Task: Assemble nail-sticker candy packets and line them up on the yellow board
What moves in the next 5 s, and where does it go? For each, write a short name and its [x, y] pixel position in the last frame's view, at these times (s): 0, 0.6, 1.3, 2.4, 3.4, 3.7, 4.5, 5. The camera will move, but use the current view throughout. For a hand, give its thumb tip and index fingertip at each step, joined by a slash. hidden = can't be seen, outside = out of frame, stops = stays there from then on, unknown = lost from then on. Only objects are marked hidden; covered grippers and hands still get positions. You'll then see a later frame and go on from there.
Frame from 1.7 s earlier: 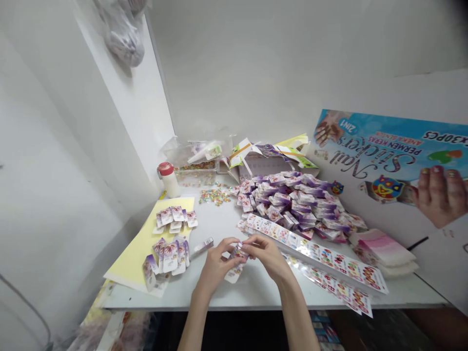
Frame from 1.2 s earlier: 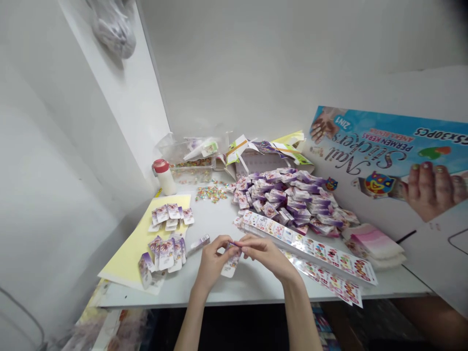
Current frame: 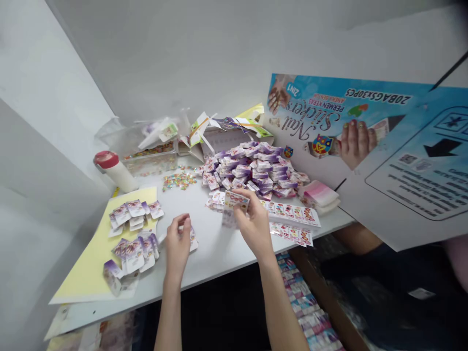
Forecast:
nail sticker strip: [234, 207] [206, 247] [205, 250] [206, 216] [165, 215] [163, 232] [167, 217] [176, 225]
left hand: [188, 220]/[188, 216] [200, 226]/[201, 222] [199, 226]/[202, 214] [199, 228]/[204, 227] [169, 222]/[162, 214] [159, 229]/[158, 230] [166, 221]/[167, 218] [178, 229]/[176, 218]
right hand: [237, 206]/[233, 192] [208, 219]/[202, 218] [206, 226]/[203, 213] [208, 222]/[210, 229] [197, 203]/[189, 201] [188, 198]/[181, 191] [188, 196]/[185, 195] [189, 193]/[186, 194]

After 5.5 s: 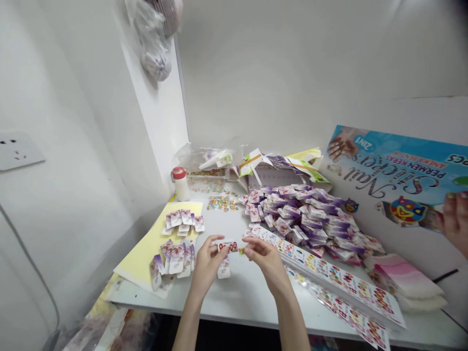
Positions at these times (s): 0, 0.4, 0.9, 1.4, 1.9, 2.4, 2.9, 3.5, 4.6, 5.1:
small purple and white packet: [224, 268] [224, 268] [236, 262] [237, 259] [236, 257] [231, 255] [238, 265] [238, 261] [244, 265] [240, 263]
nail sticker strip: [227, 247] [234, 251] [257, 249] [251, 252] hidden hidden hidden hidden hidden hidden
small wrapped candy: [242, 251] [243, 251] [260, 252] hidden hidden hidden hidden hidden hidden hidden
left hand: [229, 246]/[225, 236] [226, 249]/[230, 237] [240, 267]/[241, 259] [248, 263]/[245, 268] [245, 260]/[247, 254] [240, 258]/[242, 250] [245, 265]/[245, 261] [245, 263]/[240, 250] [250, 269]/[248, 266] [245, 264]/[243, 257]
right hand: [244, 248]/[242, 241] [241, 247]/[241, 245] [261, 245]/[260, 246] [257, 246]/[257, 246] [245, 249]/[243, 254] [244, 256]/[236, 249] [247, 256]/[246, 239] [244, 255]/[244, 255] [252, 259]/[252, 252] [248, 257]/[246, 257]

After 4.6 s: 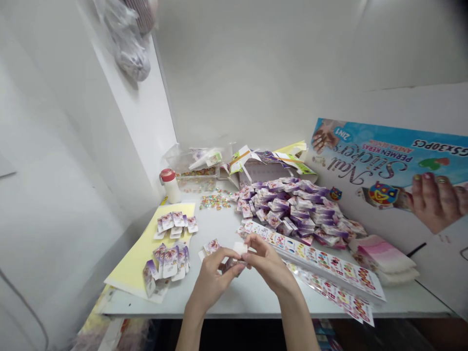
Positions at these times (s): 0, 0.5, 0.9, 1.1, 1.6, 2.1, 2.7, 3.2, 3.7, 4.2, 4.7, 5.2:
small purple and white packet: [233, 261] [230, 260] [232, 265] [233, 267] [232, 264] [260, 222] hidden hidden hidden hidden hidden hidden
nail sticker strip: hidden hidden hidden hidden hidden hidden [292, 247] [285, 243] [236, 291] [216, 222] [219, 259] [210, 228]
left hand: [242, 265]/[240, 262] [237, 260]/[235, 253] [241, 261]/[232, 256] [240, 260]/[233, 246] [237, 252]/[236, 249] [235, 250]/[227, 231] [216, 243]/[212, 231] [241, 253]/[243, 240] [232, 252]/[235, 251] [220, 244]/[222, 240] [212, 247]/[212, 243] [211, 233]/[218, 238]
right hand: [243, 254]/[243, 247] [239, 253]/[237, 253] [238, 257]/[244, 258] [241, 257]/[242, 261] [241, 254]/[238, 254] [262, 220]/[262, 224] [291, 253]/[287, 253] [284, 234]/[279, 232] [251, 253]/[241, 262] [225, 232]/[224, 239] [217, 198]/[219, 195] unknown

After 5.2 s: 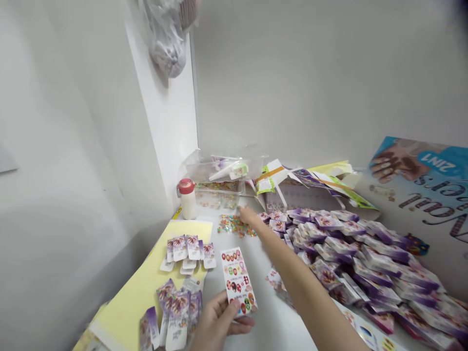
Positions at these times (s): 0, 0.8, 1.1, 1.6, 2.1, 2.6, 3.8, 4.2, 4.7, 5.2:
nail sticker strip: [238, 281] [245, 304] [234, 300] [272, 339] [289, 331] outside outside hidden hidden hidden
small wrapped candy: hidden hidden [251, 253] [297, 347] [303, 341] outside hidden hidden hidden hidden
left hand: [242, 297]/[247, 298] [246, 311]/[243, 303] [244, 307]/[235, 286] [270, 345]/[271, 340] [261, 331]/[248, 290] [262, 322]/[253, 302] outside outside outside outside

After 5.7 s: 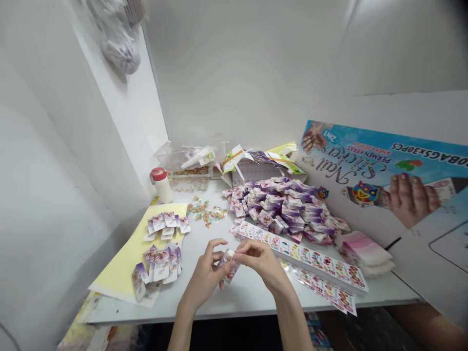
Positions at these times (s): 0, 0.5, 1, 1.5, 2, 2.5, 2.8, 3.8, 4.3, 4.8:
small purple and white packet: [229, 265] [251, 231] hidden hidden hidden hidden hidden hidden hidden hidden
nail sticker strip: hidden hidden hidden [295, 236] [210, 295] [225, 229] [220, 227] [204, 272] [199, 227] [199, 240]
left hand: [233, 261]/[227, 246] [230, 252]/[222, 232] [225, 252]/[220, 234] [227, 249]/[232, 244] [235, 256]/[231, 244] unknown
right hand: [236, 254]/[239, 259] [254, 226]/[253, 224] [276, 219]/[270, 219] [286, 235]/[281, 237] [244, 254]/[230, 258] [231, 244]/[231, 250] [227, 240]/[225, 239] [218, 205]/[219, 203] [215, 203]/[218, 198] [223, 214]/[219, 213]

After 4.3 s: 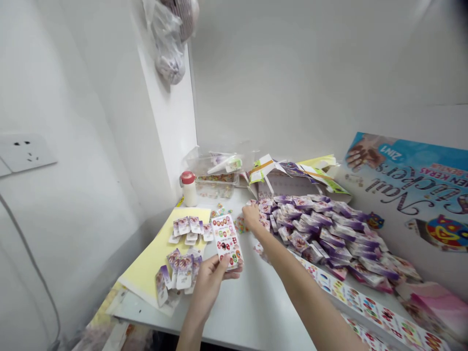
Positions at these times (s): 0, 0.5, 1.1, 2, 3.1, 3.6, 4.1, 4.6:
nail sticker strip: [227, 242] [227, 257] [235, 263] [247, 278] [258, 265] [262, 266] [252, 269] [258, 269]
small purple and white packet: hidden hidden hidden hidden [234, 256] [237, 260] [229, 259] [247, 263]
small wrapped candy: hidden [251, 238] [255, 295] [255, 295] [255, 295] [255, 295] hidden hidden
left hand: [233, 255]/[236, 255] [233, 260]/[230, 256] [236, 266]/[233, 268] [188, 270]/[175, 254] [232, 262]/[238, 262] [236, 261]/[236, 263] [231, 261]/[231, 266] [246, 266]/[251, 267]
right hand: [240, 214]/[242, 209] [251, 230]/[245, 227] [253, 267]/[250, 264] [258, 279]/[245, 276] [263, 265]/[262, 259] [255, 264]/[251, 257] [251, 269]/[252, 271] [259, 272]/[259, 261]

